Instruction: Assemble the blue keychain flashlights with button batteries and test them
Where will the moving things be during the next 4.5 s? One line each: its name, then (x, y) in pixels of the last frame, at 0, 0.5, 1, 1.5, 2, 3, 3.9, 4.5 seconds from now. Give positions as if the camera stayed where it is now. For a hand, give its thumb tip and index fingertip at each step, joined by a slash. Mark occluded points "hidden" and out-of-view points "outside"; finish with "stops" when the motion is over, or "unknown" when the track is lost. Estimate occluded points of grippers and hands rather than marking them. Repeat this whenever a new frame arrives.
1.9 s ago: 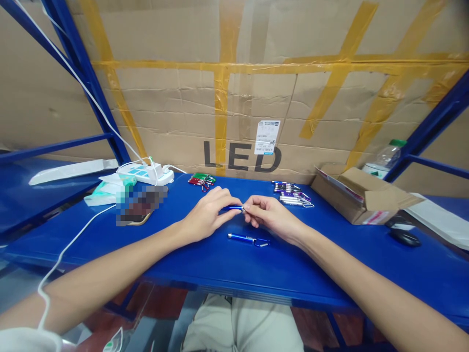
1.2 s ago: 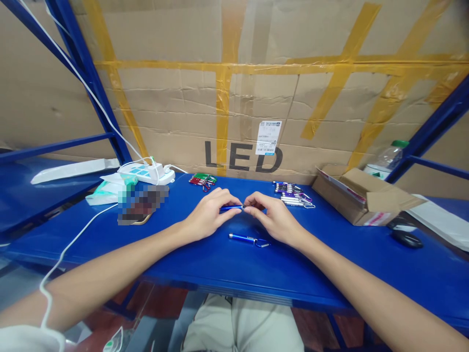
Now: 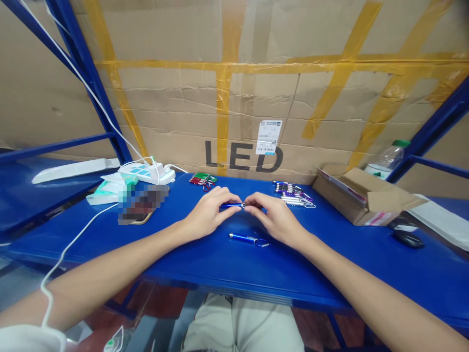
blue keychain flashlight: (232, 205) (233, 207) (234, 211) (236, 215) (233, 206) (237, 210) (233, 206) (235, 210)
left hand: (240, 207)/(241, 204) (241, 210)/(240, 206) (240, 216)/(240, 213) (242, 218)/(247, 215) (240, 209)/(242, 206) (242, 215)/(245, 211) (240, 208)/(241, 206) (241, 214)/(242, 210)
right hand: (246, 207)/(246, 209) (245, 210)/(246, 212) (245, 215)/(245, 219) (245, 219)/(248, 220) (242, 208)/(247, 211) (243, 211)/(248, 217) (242, 208)/(246, 209) (241, 211)/(245, 216)

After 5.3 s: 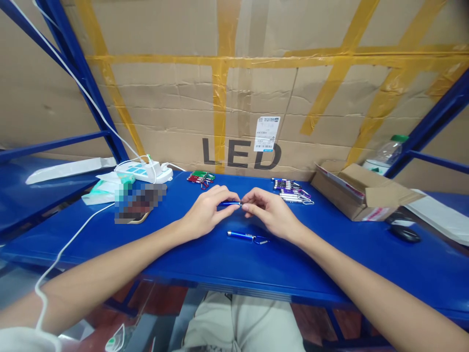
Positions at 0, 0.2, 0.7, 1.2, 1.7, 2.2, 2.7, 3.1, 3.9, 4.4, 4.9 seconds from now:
blue keychain flashlight: (230, 203) (231, 205) (233, 206) (234, 207) (228, 204) (231, 219) (232, 215) (231, 209) (231, 206) stops
blue carabiner clip: hidden hidden hidden hidden (257, 210) (256, 210) (255, 210) (250, 204) (245, 204) stops
left hand: (238, 206)/(240, 203) (239, 207)/(240, 204) (239, 210)/(241, 206) (240, 212)/(243, 207) (238, 205)/(239, 203) (240, 224)/(242, 221) (241, 219)/(241, 217) (241, 214)/(238, 212) (241, 210)/(241, 209) (242, 209)/(242, 209) (241, 206)/(240, 206)
right hand: (240, 206)/(244, 206) (244, 206)/(245, 211) (240, 207)/(245, 212) (241, 208)/(246, 213) (261, 193)/(259, 194) (258, 207)/(256, 209) (258, 210)/(259, 211) (245, 202)/(248, 206) (244, 198)/(250, 211) (243, 198)/(247, 212) (246, 195)/(246, 206)

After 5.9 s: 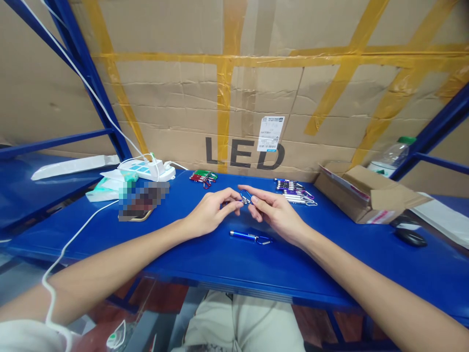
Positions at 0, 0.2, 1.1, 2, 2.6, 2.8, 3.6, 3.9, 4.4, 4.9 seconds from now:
blue keychain flashlight: (229, 203) (229, 203) (226, 200) (233, 209) (234, 214) (235, 217) (245, 226) stops
blue carabiner clip: (246, 200) (246, 200) (246, 198) (248, 209) (253, 220) (255, 222) (264, 228) stops
left hand: (243, 203)/(242, 204) (243, 203)/(242, 203) (241, 199)/(240, 199) (244, 213)/(242, 213) (245, 216)/(243, 213) (246, 220)/(244, 217) (245, 228)/(245, 227) (239, 206)/(241, 206) (231, 205)/(234, 203) (230, 205)/(230, 203)
right hand: (249, 196)/(239, 186) (250, 197)/(239, 187) (249, 200)/(238, 191) (245, 214)/(245, 211) (245, 216)/(244, 212) (247, 214)/(249, 217) (255, 202)/(261, 212) (258, 203)/(249, 196) (255, 209)/(238, 204) (255, 209)/(246, 211)

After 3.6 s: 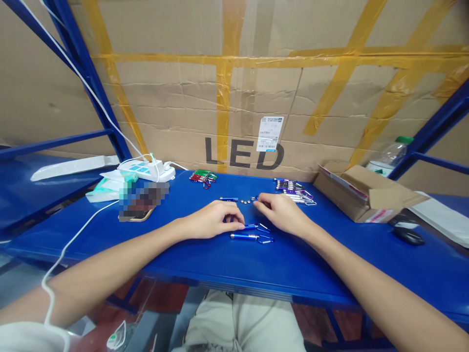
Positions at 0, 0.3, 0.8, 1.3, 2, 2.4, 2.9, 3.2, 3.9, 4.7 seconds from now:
left hand: (245, 227)/(244, 227) (239, 205)/(241, 206) (231, 205)/(234, 203) (230, 205)/(229, 203) (243, 212)/(242, 207) (238, 203)/(235, 200) (243, 210)/(241, 205) stops
right hand: (254, 202)/(261, 212) (258, 203)/(249, 196) (254, 209)/(238, 204) (255, 209)/(246, 211) (258, 211)/(254, 212) (258, 214)/(257, 215) stops

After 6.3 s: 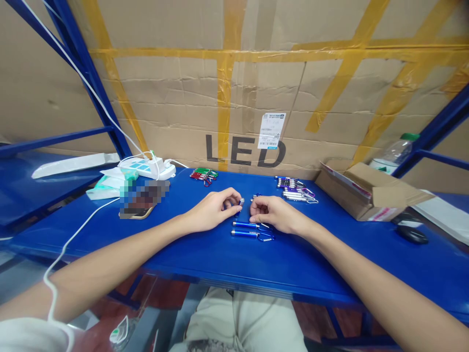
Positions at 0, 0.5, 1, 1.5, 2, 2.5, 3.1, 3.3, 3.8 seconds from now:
silver button battery: (252, 200) (255, 218) stops
left hand: (243, 208)/(242, 204) (244, 208)/(242, 204) (244, 208)/(242, 204) (244, 208)/(242, 204) (244, 207)/(242, 204) (240, 202)/(238, 198) stops
right hand: (249, 220)/(255, 218) (250, 206)/(248, 206) (258, 204)/(246, 199) (260, 206)/(258, 206) (257, 210)/(258, 202) (256, 200)/(255, 203) (253, 204)/(248, 207) (254, 208)/(249, 207) (249, 211)/(244, 208)

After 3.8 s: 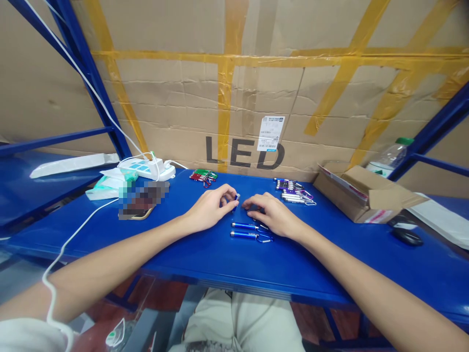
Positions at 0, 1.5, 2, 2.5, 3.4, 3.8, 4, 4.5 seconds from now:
blue flashlight barrel: (226, 201) (228, 203) (229, 206) (230, 205) (237, 209) stops
silver button battery: (245, 206) (253, 199) (253, 200) (252, 199) (246, 205) stops
left hand: (239, 202)/(237, 200) (241, 206)/(238, 202) (243, 209)/(240, 205) (244, 211)/(241, 206) (246, 216)/(244, 210) (247, 218)/(245, 212) stops
right hand: (248, 213)/(243, 210) (260, 202)/(256, 201) (261, 213)/(253, 203) (257, 210)/(251, 199) (249, 207)/(246, 194) stops

